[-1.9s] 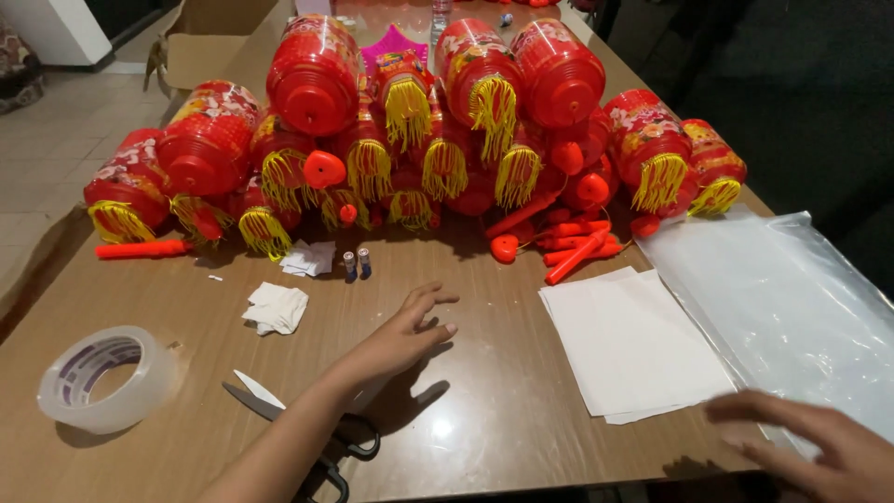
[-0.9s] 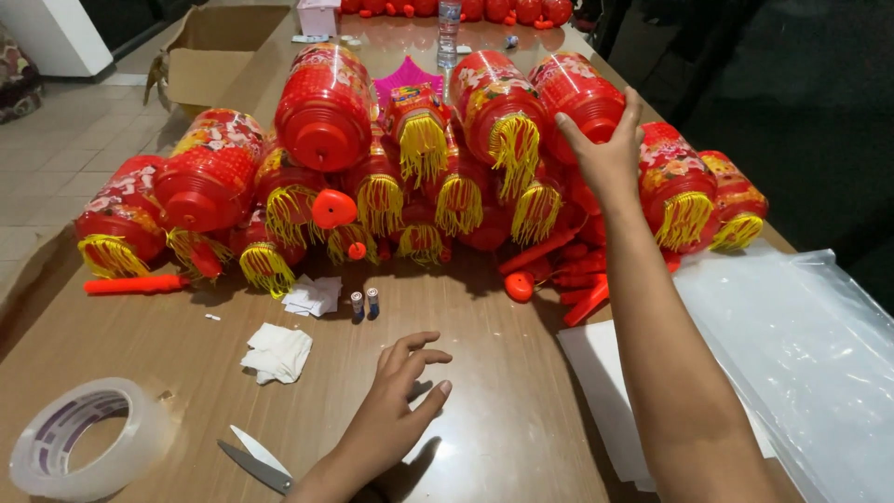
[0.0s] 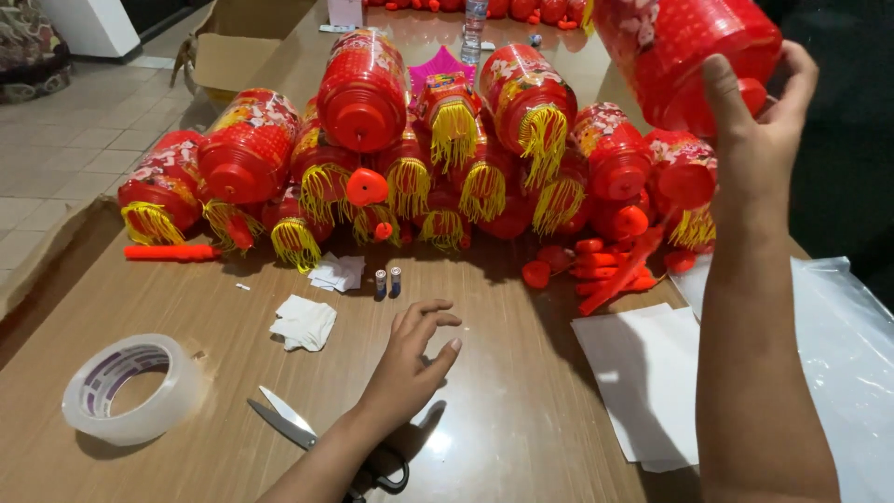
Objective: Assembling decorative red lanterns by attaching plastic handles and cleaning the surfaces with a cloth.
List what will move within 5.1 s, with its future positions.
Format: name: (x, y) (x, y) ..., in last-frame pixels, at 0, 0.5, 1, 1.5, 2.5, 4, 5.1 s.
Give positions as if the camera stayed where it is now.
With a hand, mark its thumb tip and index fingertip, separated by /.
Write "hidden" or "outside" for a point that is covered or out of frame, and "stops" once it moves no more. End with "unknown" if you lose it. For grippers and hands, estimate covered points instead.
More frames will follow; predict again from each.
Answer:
red floral lantern with yellow tassel: (687, 49) (621, 176) (514, 305) (512, 302) (505, 284) stops
red plastic handle tube: (622, 272) (551, 425) (521, 437) (507, 437) (453, 406) (456, 388) (455, 384)
red handle cap on a cord: hidden (588, 391) (553, 399) (533, 391) (498, 423) (486, 386) (488, 379)
left hand: (459, 342)/(465, 328) (355, 293)/(380, 279) (360, 292)/(375, 281) (460, 353)/(456, 332) (422, 402)/(435, 394) (463, 397)/(475, 389) (463, 394)/(466, 389)
right hand: (715, 73)/(775, 40) (691, 263)/(734, 185) (571, 360)/(586, 268) (524, 341)/(561, 285) (517, 362)/(509, 325) (477, 402)/(475, 384) (480, 398)/(472, 376)

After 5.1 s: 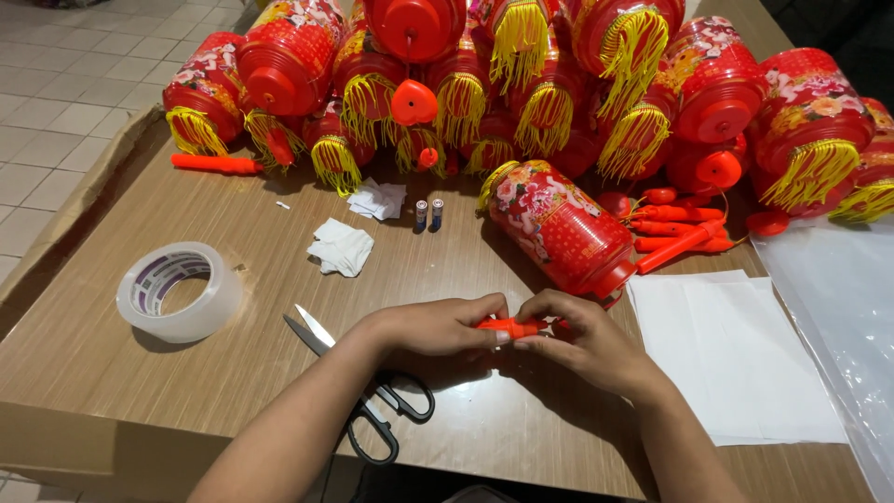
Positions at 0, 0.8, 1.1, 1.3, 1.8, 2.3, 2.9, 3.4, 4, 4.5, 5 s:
red plastic handle tube: (492, 328) (486, 330) (492, 329) (494, 328) (464, 292) (528, 310) (537, 304) (538, 302) (536, 304) (545, 287) (524, 308)
red handle cap on a cord: (528, 328) (529, 329) (536, 324) (535, 324) (541, 325) (518, 351) (516, 343) (516, 339) stops
blue AA battery: (420, 215) (420, 215) (420, 215) (420, 215) (420, 215) (420, 215) (426, 244) (430, 269) (499, 289) hidden hidden
blue AA battery: (436, 214) (436, 214) (436, 214) (436, 214) (436, 214) (436, 214) (446, 231) (455, 245) (472, 287) (469, 277) (483, 277)
left hand: (500, 340)/(502, 335) (503, 336)/(498, 338) (507, 334)/(510, 339) (508, 333)/(508, 341) (491, 284)/(506, 283) (523, 310)/(530, 272) (445, 222)/(448, 200) (457, 229)/(462, 225) (520, 302)/(506, 275) (477, 264)/(476, 239) (489, 280)/(482, 256)
right hand: (518, 346)/(511, 323) (515, 346)/(513, 329) (521, 342)/(513, 313) (525, 333)/(518, 319) (530, 345)/(527, 328) (515, 338)/(507, 311) (531, 331)/(521, 308) (534, 331)/(522, 310) (538, 325)/(523, 296) (534, 316)/(521, 296) (518, 331)/(505, 310)

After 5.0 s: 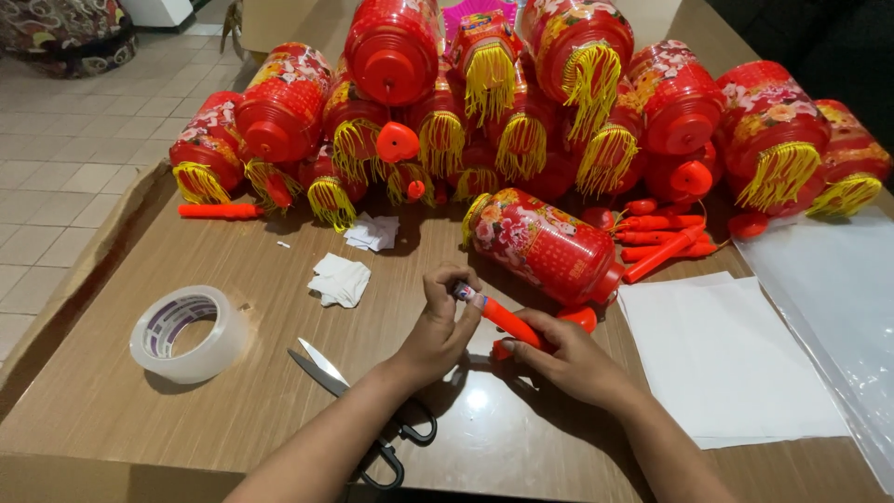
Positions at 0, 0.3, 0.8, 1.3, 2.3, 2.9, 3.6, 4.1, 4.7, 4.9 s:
red plastic handle tube: (511, 323) (520, 313) (449, 300) (476, 308) (488, 330) (487, 339) (493, 330) stops
red handle cap on a cord: (501, 349) (503, 346) (501, 336) (523, 310) (517, 329) (514, 337) (524, 329) (516, 328) (526, 332) (526, 336)
blue AA battery: (471, 296) (500, 289) (455, 256) (499, 300) hidden hidden hidden hidden hidden hidden
left hand: (476, 299)/(467, 277) (495, 305)/(483, 252) (456, 263)/(476, 257) (494, 319)/(499, 285) (498, 342)/(497, 320) (491, 343)/(498, 338) (507, 342)/(505, 320) stops
right hand: (508, 345)/(494, 326) (508, 338)/(497, 323) (502, 358)/(498, 322) (522, 326)/(525, 295) (513, 343)/(507, 320) (506, 353)/(502, 334) (519, 341)/(511, 321) (515, 324)/(501, 322) (516, 350)/(512, 313) (516, 355)/(519, 323)

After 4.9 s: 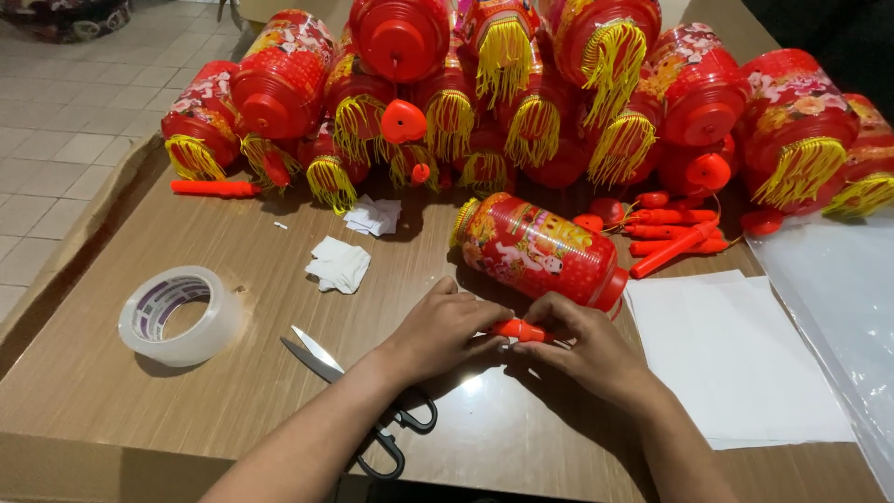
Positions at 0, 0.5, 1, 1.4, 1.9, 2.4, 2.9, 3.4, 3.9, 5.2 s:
left hand: (510, 338)/(509, 318) (510, 342)/(509, 319) (506, 342)/(505, 319) (507, 343)/(508, 320) (507, 339)/(515, 313) (513, 343)/(515, 316) (499, 345)/(503, 312) (488, 342)/(503, 318) (501, 339)/(512, 312) (514, 340)/(511, 312)
right hand: (521, 352)/(525, 318) (524, 345)/(518, 314) (523, 341)/(515, 313) (524, 339)/(516, 313) (521, 324)/(514, 329) (523, 335)/(524, 316) (524, 343)/(516, 321) (525, 332)/(515, 323) (523, 324)/(513, 331) (516, 344)/(514, 319)

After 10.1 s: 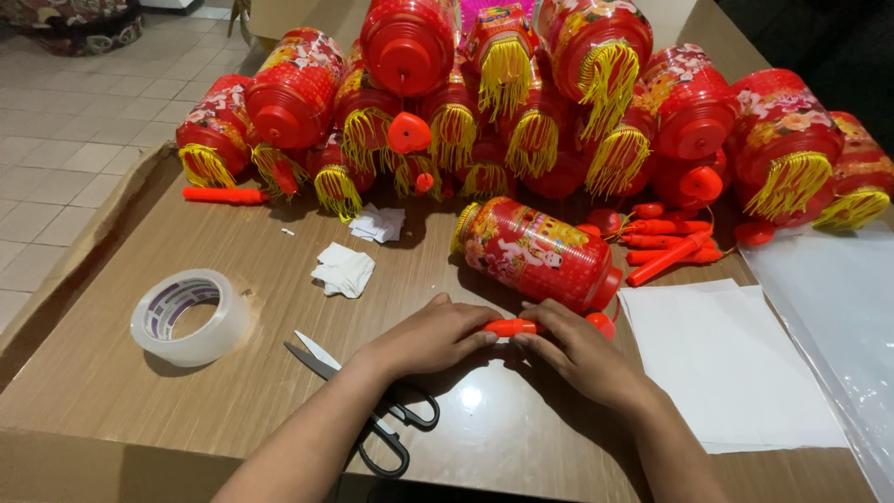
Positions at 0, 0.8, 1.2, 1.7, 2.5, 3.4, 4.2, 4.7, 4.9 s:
left hand: (505, 339)/(508, 326) (504, 344)/(495, 332) (505, 343)/(487, 335) (503, 338)/(502, 329) (503, 347)/(501, 329) (508, 349)/(488, 338) (509, 342)/(499, 321) stops

